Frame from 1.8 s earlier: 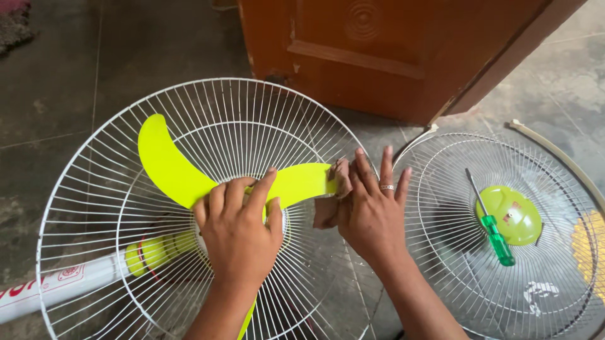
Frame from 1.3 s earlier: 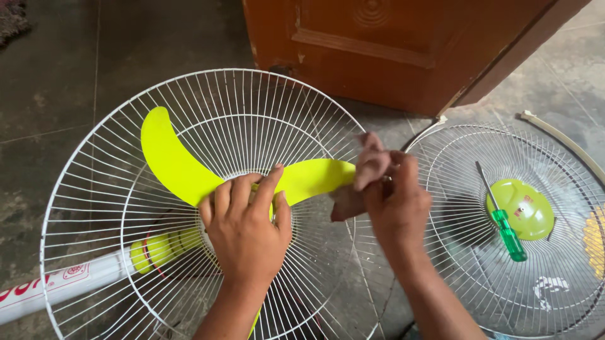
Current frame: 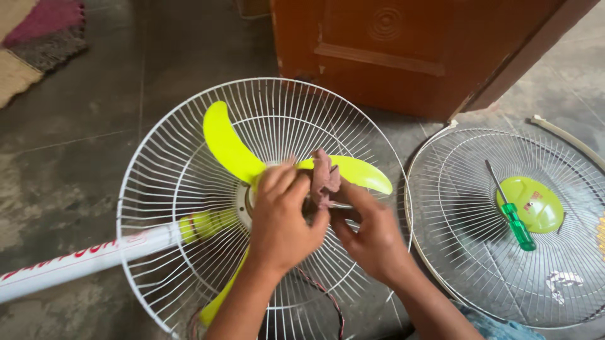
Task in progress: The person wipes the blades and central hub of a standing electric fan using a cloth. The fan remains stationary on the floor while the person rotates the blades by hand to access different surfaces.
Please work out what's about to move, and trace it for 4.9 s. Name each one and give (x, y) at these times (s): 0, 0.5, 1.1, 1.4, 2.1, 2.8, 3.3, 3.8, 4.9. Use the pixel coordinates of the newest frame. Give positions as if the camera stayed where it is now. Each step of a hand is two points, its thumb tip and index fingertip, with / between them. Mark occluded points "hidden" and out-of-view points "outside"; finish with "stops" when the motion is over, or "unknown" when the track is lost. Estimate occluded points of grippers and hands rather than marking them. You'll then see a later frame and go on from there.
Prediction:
pinkish-brown cloth: (323, 179) (233, 238) (243, 202) (295, 192) (327, 193) (335, 220) (318, 199) (301, 180) (350, 234)
left hand: (325, 200)/(314, 176) (219, 206)/(215, 200) (256, 207)/(241, 204) (292, 200)/(289, 188) (325, 224)/(328, 195) (353, 250)/(356, 213) (344, 236)/(317, 190) (329, 225)/(302, 182) (365, 256)/(369, 236)
right hand: (335, 220)/(330, 177) (314, 239)/(323, 198) (330, 270)/(355, 202) (355, 265)/(368, 217) (367, 255)/(377, 224) (365, 251)/(375, 215) (367, 249)/(376, 216) (366, 245)/(377, 208) (368, 247)/(376, 213)

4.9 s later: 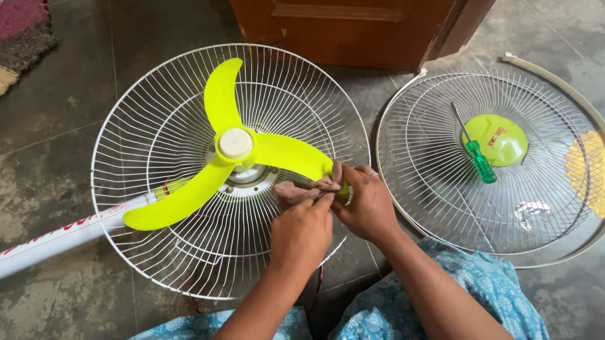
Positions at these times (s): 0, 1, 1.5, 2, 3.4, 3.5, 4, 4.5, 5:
pinkish-brown cloth: (310, 188) (311, 167) (304, 168) (263, 148) (341, 175) (345, 176) (344, 178) (343, 180) (342, 190)
left hand: (325, 206)/(330, 188) (318, 191)/(322, 165) (316, 194)/(314, 163) (301, 183)/(264, 145) (342, 182)/(341, 184) (342, 177)/(339, 179) (342, 176)/(342, 173) (334, 186)/(334, 177) (334, 201)/(335, 179)
right hand: (330, 199)/(334, 166) (327, 196)/(338, 159) (328, 197)/(335, 157) (328, 197)/(336, 156) (339, 208)/(343, 142) (340, 208)/(348, 140) (338, 209)/(350, 142) (337, 214)/(346, 147) (360, 176)/(348, 146)

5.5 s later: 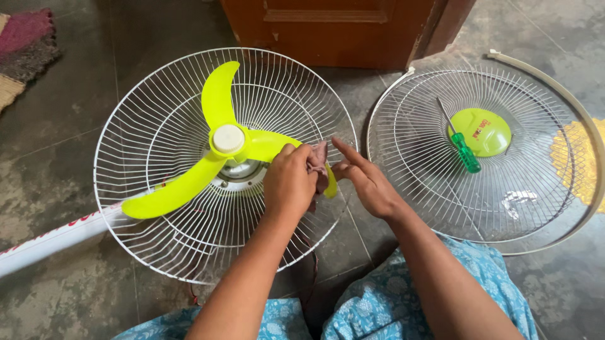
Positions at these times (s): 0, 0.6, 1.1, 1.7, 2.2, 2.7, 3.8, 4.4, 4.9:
pinkish-brown cloth: (318, 165) (175, 173) (172, 168) (201, 196) (194, 198) (141, 228) (265, 146) (299, 170) (338, 153)
lime-green three-blade fan rotor: (228, 140) (232, 140) (211, 143) (217, 145) (209, 149) (184, 157) (206, 139) (243, 162) (248, 163)
left hand: (320, 171)/(318, 163) (168, 171)/(164, 164) (196, 196)/(186, 168) (180, 204)/(186, 190) (174, 187)/(179, 200) (133, 177)/(169, 176) (217, 200)/(192, 169) (261, 174)/(246, 132) (274, 169)/(259, 126)
right hand: (346, 167)/(338, 139) (325, 185)/(323, 161) (229, 194)/(213, 153) (228, 184)/(202, 151) (229, 190)/(192, 152) (153, 249)/(132, 229) (267, 158)/(261, 146) (297, 171)/(301, 164) (363, 128)/(362, 119)

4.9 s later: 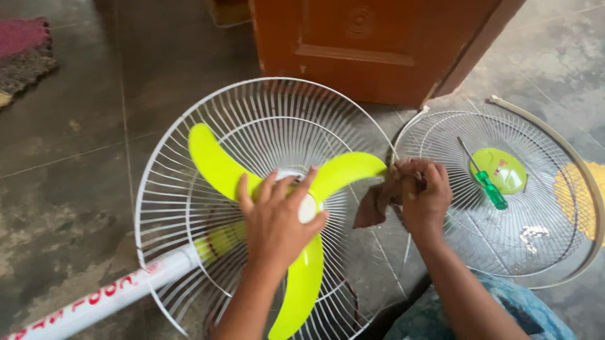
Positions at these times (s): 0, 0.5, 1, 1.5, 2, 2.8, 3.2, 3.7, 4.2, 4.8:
pinkish-brown cloth: (383, 196) (362, 190) (354, 181) (351, 172) (354, 172) (345, 175) (310, 195) (321, 213) hidden hidden
lime-green three-blade fan rotor: (301, 206) (291, 192) (289, 191) (292, 191) (288, 191) (287, 192) (287, 195) (273, 177) (272, 185) (271, 192)
left hand: (328, 213)/(314, 169) (315, 199)/(298, 159) (314, 197)/(297, 157) (314, 199)/(299, 158) (312, 199)/(299, 158) (313, 201)/(287, 159) (305, 209)/(281, 145) (270, 204)/(248, 189) (272, 215)/(240, 184) (270, 213)/(251, 187)
right hand: (409, 174)/(410, 165) (366, 168)/(360, 134) (360, 175)/(358, 137) (357, 181)/(347, 143) (337, 194)/(321, 156) (347, 175)/(347, 139) (310, 203)/(294, 178) (302, 237)/(284, 217) (268, 200)/(259, 162) (294, 251)/(257, 217)

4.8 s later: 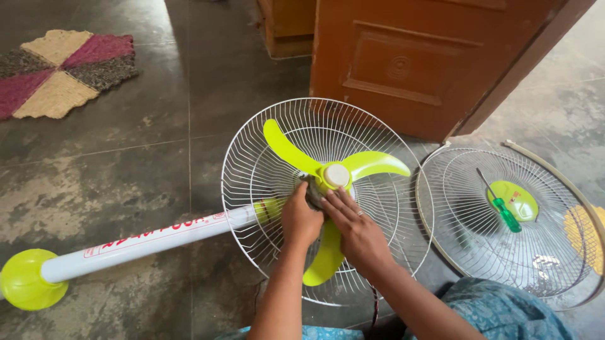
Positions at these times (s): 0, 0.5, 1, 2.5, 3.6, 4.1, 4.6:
pinkish-brown cloth: hidden (331, 220) (311, 206) (309, 200) (274, 206) (268, 200) (267, 193)
lime-green three-blade fan rotor: (335, 178) (328, 170) (326, 171) (341, 192) stops
left hand: (321, 203)/(307, 180) (311, 179)/(305, 173) (285, 177)/(281, 173) (307, 211)/(309, 199) (317, 209)/(299, 195) (315, 212)/(280, 185) (311, 189)/(287, 175)
right hand: (348, 228)/(323, 196) (323, 193)/(321, 180) (324, 167)/(322, 153) (320, 193)/(340, 179) (323, 191)/(341, 177) stops

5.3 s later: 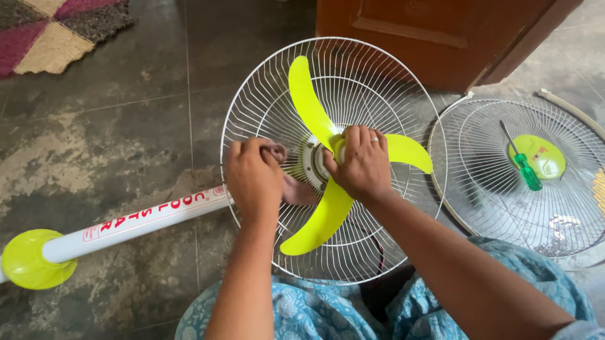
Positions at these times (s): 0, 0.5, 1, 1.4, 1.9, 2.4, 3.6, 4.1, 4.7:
pinkish-brown cloth: (285, 177) (303, 163) (298, 158) (309, 150) (305, 148) (301, 147) (314, 170) (318, 162) (304, 184)
left hand: (273, 156)/(270, 153) (301, 167)/(304, 160) (286, 150)/(285, 141) (299, 151)/(298, 143) (299, 156)/(297, 149) (304, 156)/(291, 147) (319, 174)/(313, 166) (324, 164)/(315, 160) (296, 168)/(307, 173)

